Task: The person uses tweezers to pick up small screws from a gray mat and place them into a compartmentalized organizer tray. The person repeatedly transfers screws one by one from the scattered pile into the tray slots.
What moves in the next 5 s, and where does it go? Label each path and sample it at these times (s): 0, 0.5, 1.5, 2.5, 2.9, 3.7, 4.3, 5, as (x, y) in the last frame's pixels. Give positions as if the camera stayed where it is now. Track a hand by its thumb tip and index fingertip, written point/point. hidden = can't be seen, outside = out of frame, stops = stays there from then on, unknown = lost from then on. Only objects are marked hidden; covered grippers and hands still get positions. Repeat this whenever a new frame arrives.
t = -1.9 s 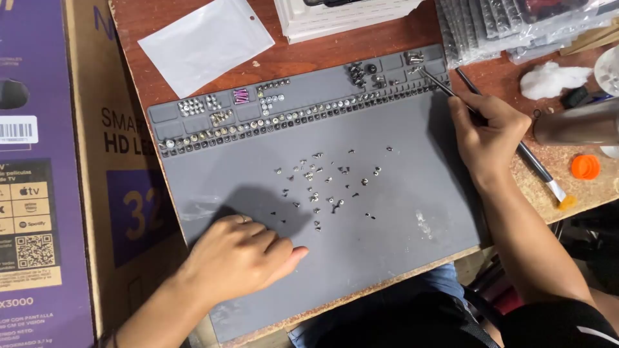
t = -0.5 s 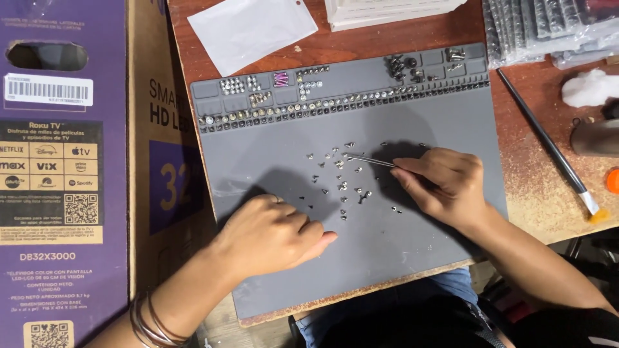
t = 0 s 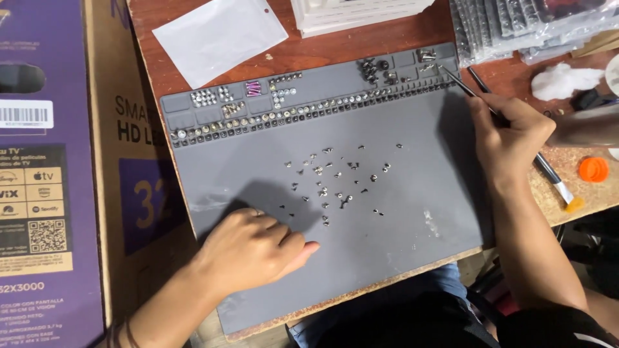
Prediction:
metal tweezers: (466, 89) (462, 88) (321, 171) (453, 95) (451, 95) (397, 140) (351, 178) (357, 174)
small silver screw: (288, 164) (288, 164) (289, 165) (426, 73) (426, 72) hidden hidden hidden
right hand: (475, 98)/(476, 96) (472, 96)/(471, 92) (341, 177)/(341, 169) (462, 105)/(465, 108) (460, 103)/(463, 100) (444, 129)/(443, 127) (371, 183)/(369, 177) (376, 182)/(376, 174)

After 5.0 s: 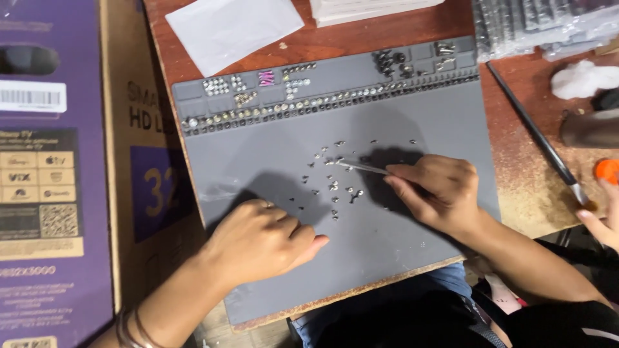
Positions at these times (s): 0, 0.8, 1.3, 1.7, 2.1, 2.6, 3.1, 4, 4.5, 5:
metal tweezers: (369, 168) (473, 89) (477, 92) (365, 182) (362, 181) (364, 178) (407, 142) (475, 86) (383, 189) (384, 189)
small silver screw: (340, 160) (447, 65) hidden hidden hidden hidden hidden hidden hidden hidden
small silver screw: (330, 177) (330, 177) (330, 177) (330, 177) (330, 177) (330, 176) (375, 135) (449, 67) hidden hidden
right hand: (389, 177)/(389, 169) (481, 98)/(484, 95) (484, 101)/(485, 100) (384, 186)/(383, 180) (380, 184)/(379, 180) (383, 180)/(381, 176) (468, 117)/(465, 123) (487, 96)/(486, 93) (407, 192)/(407, 183) (407, 189)/(402, 187)

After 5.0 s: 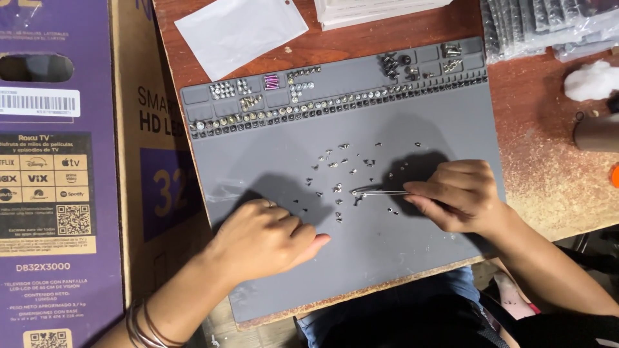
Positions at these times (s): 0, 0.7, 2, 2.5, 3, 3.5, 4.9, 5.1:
metal tweezers: (387, 192) (493, 88) (373, 201) (374, 198) (378, 202) (382, 206) (492, 89) (490, 88)
small silver screw: (354, 192) (468, 68) hidden hidden hidden hidden hidden hidden
small silver screw: (339, 201) (339, 201) (339, 201) (339, 203) (348, 205) (352, 208) (463, 68) (460, 67)
right hand: (410, 193)/(405, 190) (505, 96)/(505, 103) (395, 201)/(392, 198) (397, 199)/(393, 197) (399, 202)/(394, 199) (402, 206)/(399, 203) (505, 95)/(504, 102) (502, 96)/(503, 96)

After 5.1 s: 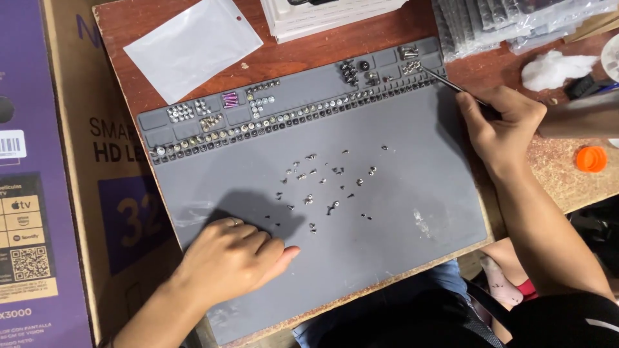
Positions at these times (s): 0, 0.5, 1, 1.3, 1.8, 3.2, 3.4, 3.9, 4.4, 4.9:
metal tweezers: (451, 85) (459, 94) (407, 172) (367, 177) (336, 178) (447, 90) (446, 90) (447, 90) (450, 100) (446, 129)
small silver screw: (302, 176) (302, 176) (302, 176) (302, 176) (303, 176) (421, 70) (419, 71) (420, 72) (414, 99) (408, 124)
right hand: (463, 92)/(464, 93) (468, 96)/(466, 99) (424, 177)/(428, 171) (387, 184)/(388, 175) (356, 178)/(355, 174) (463, 99)/(463, 99) (461, 101)/(461, 95) (458, 97)/(461, 92) (461, 106)/(463, 105) (464, 137)/(469, 128)

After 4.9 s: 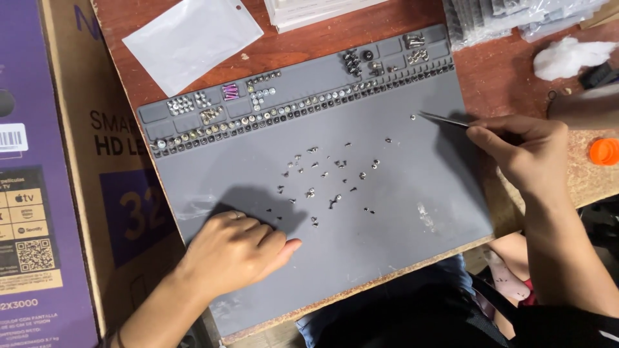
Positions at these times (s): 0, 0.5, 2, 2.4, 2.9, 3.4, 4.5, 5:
metal tweezers: (452, 122) (448, 130) (454, 81) (333, 173) (331, 175) (441, 93) (449, 81) (325, 170)
small silver screw: (314, 164) (314, 164) (314, 164) (314, 164) (304, 170) (415, 75) (425, 62) hidden
right hand: (470, 130)/(476, 121) (467, 140)/(468, 129) (469, 90)/(474, 97) (361, 176)/(358, 170) (353, 180)/(350, 174) (449, 103)/(450, 101) (460, 90)/(463, 91) (347, 171)/(346, 167)

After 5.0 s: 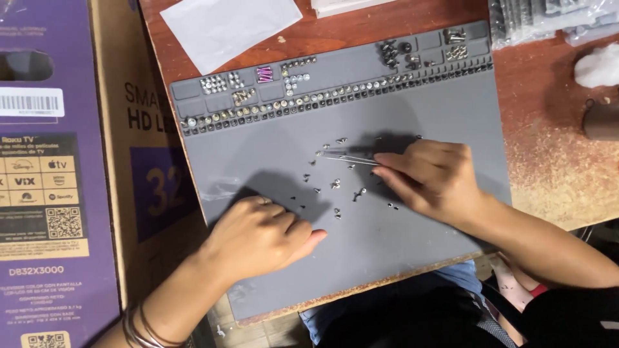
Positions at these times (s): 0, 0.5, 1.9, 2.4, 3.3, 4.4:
metal tweezers: (358, 159) (350, 158) (483, 82) (447, 147) (435, 162) (403, 146)
small silver screw: (326, 146) (318, 152) (458, 62) hidden hidden hidden
right hand: (380, 162)/(379, 158) (373, 162)/(370, 157) (497, 91)/(498, 91) (467, 158)/(467, 156) (460, 172)/(461, 165) (427, 156)/(428, 142)

